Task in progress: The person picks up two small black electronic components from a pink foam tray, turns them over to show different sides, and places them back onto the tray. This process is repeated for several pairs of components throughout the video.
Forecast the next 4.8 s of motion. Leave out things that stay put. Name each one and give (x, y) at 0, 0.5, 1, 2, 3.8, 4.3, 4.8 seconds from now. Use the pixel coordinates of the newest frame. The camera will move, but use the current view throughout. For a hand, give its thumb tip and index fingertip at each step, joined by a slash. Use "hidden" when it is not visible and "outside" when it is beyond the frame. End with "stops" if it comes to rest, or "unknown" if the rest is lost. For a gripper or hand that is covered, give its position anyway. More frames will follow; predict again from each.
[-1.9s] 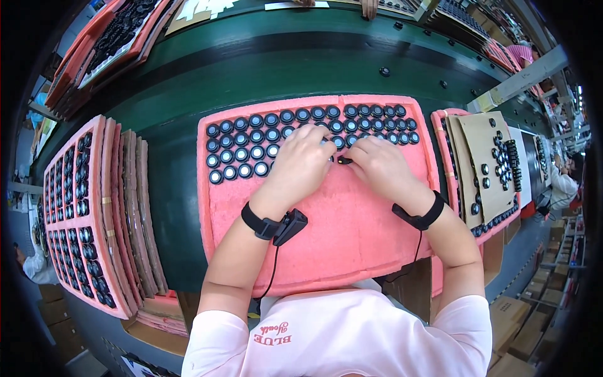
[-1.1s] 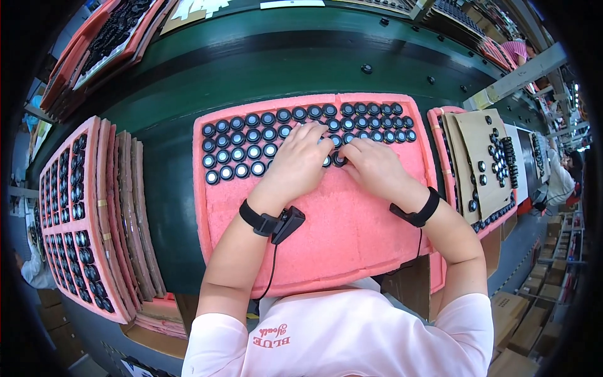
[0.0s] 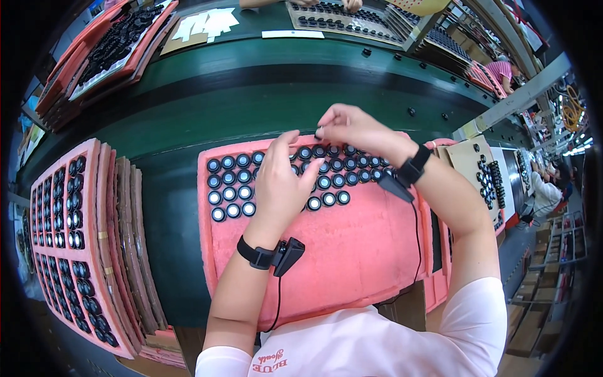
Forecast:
round black electronic component: (319, 134) (337, 154) (342, 152) (424, 129) (411, 141) (423, 137) (438, 131)
round black electronic component: (411, 112) (395, 109) (391, 104) (366, 159) (368, 171) (364, 177) (364, 178)
left hand: (314, 158)/(305, 149) (322, 166)/(319, 155) (324, 168)/(322, 151) (330, 186)/(334, 163) (325, 190)/(333, 166) (335, 190)/(334, 169) (342, 192)/(341, 174)
right hand: (321, 132)/(323, 128) (385, 114)/(387, 107) (386, 112)/(389, 101) (347, 182)/(355, 159) (353, 190)/(357, 166) (353, 191)/(352, 170) (352, 192)/(363, 171)

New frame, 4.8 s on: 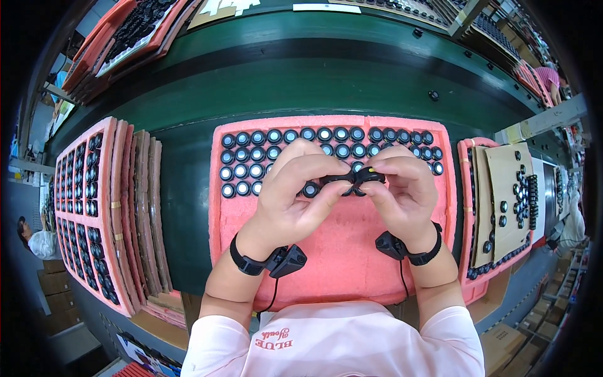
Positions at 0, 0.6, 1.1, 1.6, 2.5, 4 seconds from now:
round black electronic component: (336, 178) (333, 177) (357, 169) (383, 187) (392, 184) (377, 190)
round black electronic component: (369, 176) (368, 174) (385, 182) (376, 185) (360, 192) (360, 192)
round black electronic component: (433, 95) (433, 95) (433, 95) (433, 95) (433, 95) (350, 146)
left hand: (346, 187)/(343, 167) (343, 183)/(341, 167) (360, 178)/(359, 154) (373, 193)/(376, 180) (364, 211)/(377, 192) (302, 149)/(300, 137)
right hand: (358, 189)/(373, 167) (362, 185)/(367, 167) (396, 187)/(392, 171) (387, 204)/(387, 188) (398, 196)/(401, 187) (341, 151)/(338, 130)

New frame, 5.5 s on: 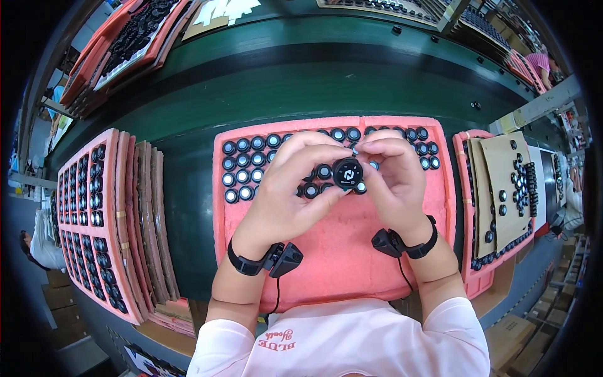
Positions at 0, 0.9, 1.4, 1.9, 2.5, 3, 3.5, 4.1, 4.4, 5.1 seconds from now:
round black electronic component: (348, 173) (357, 177) (361, 182) (362, 183) (350, 180) (352, 180) (360, 177) (361, 181) (398, 186) (408, 188)
left hand: (334, 187)/(346, 153) (336, 184)/(344, 163) (344, 191)/(347, 172) (343, 190)/(348, 175) (332, 174)/(341, 155) (337, 180)/(342, 156) (342, 182)/(344, 154) (349, 173)/(348, 153) (373, 201)/(374, 176) (371, 225)/(383, 202)
right hand: (360, 172)/(364, 147) (352, 186)/(358, 162) (357, 191)/(362, 168) (359, 191)/(362, 171) (349, 200)/(355, 155) (347, 196)/(354, 156) (358, 183)/(365, 160) (360, 179)/(359, 162) (401, 181)/(399, 167) (409, 189)/(411, 180)

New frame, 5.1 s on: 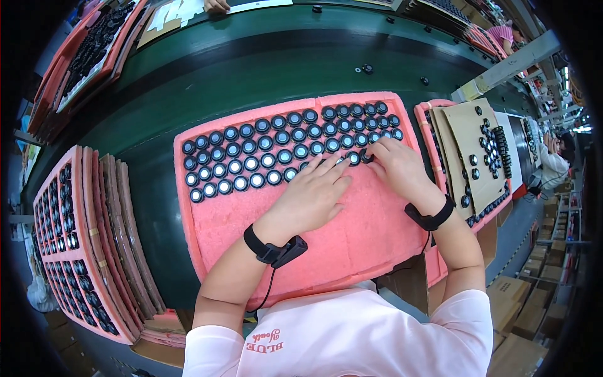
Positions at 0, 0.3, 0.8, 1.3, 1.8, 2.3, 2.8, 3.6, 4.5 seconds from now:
round black electronic component: (367, 156) (355, 150) stops
round black electronic component: (367, 69) (367, 69) (346, 65) (284, 131) (284, 122) (253, 137) (236, 142) (270, 127) (263, 129)
round black electronic component: (424, 81) (424, 81) (424, 81) (424, 81) (402, 77) (343, 124) (303, 134) (320, 134) (322, 139)
left hand: (340, 204)/(348, 179) (342, 200)/(350, 177) (333, 168)/(333, 157) (312, 142)/(305, 129) (313, 147)/(311, 131) (302, 150)/(298, 128) (284, 160)/(278, 131) (293, 171)/(284, 131) (297, 161)/(292, 136)
right hand: (374, 164)/(375, 154) (372, 142)/(373, 127) (355, 71)/(348, 62) (309, 140)/(310, 133) (402, 82)/(398, 74) (346, 133)/(340, 111) (312, 162)/(313, 131) (321, 168)/(329, 136) (322, 155)/(319, 129)

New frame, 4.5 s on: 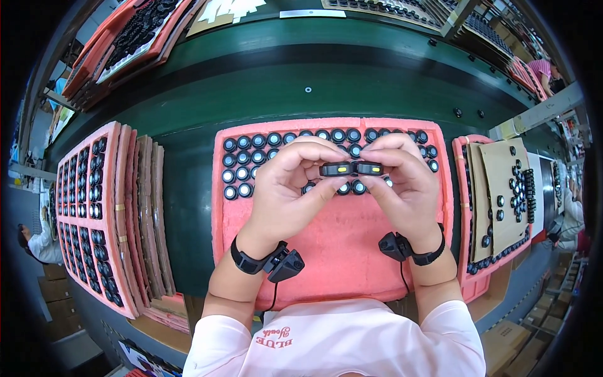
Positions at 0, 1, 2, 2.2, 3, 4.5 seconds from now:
round black electronic component: (336, 169) (336, 173) (380, 184) (393, 205) (426, 182) (431, 184)
round black electronic component: (369, 169) (370, 174) (415, 181) stops
round black electronic component: (458, 112) (458, 112) (458, 112) (458, 112) (458, 112) (341, 177)
left hand: (339, 181)/(339, 157) (343, 183)/(345, 163) (377, 191)/(384, 174) (386, 209)/(392, 193) (387, 217)/(387, 208) (346, 184)/(339, 155)
right hand: (363, 179)/(365, 155) (364, 181)/(369, 162) (419, 192)/(421, 184) (407, 206)/(407, 194) (429, 193)/(432, 186) (360, 170)/(319, 161)

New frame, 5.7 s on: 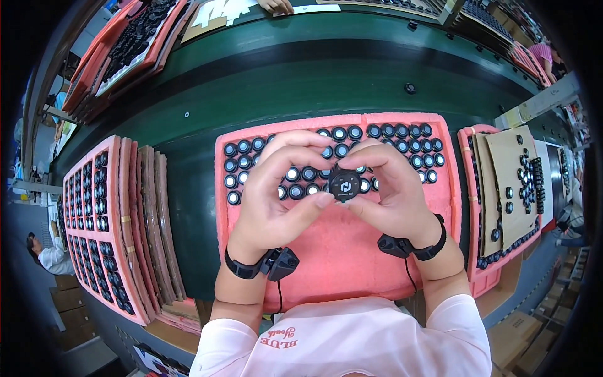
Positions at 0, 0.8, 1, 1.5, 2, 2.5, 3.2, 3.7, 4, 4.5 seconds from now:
round black electronic component: (344, 184) (343, 183) (361, 179) (397, 170) (447, 178) (443, 177) (445, 179) stops
round black electronic component: (410, 89) (410, 89) (410, 89) (410, 89) (410, 89) (410, 89) (358, 101) (319, 113) (366, 268) (356, 175)
left hand: (324, 191)/(325, 165) (335, 187)/(332, 173) (336, 186)/(336, 175) (325, 163)/(332, 158) (326, 161)/(336, 159) (322, 157)/(331, 157) (283, 141)/(297, 141) (270, 138)/(285, 139) (265, 138)/(282, 140) (287, 162)/(295, 155)
right hand: (343, 201)/(340, 164) (348, 188)/(349, 171) (346, 190)/(345, 173) (390, 177)/(391, 159) (451, 186)/(450, 177) (445, 183)/(446, 180) (346, 88)/(342, 83) (317, 118)/(315, 100) (302, 214)/(307, 171) (336, 188)/(338, 161)

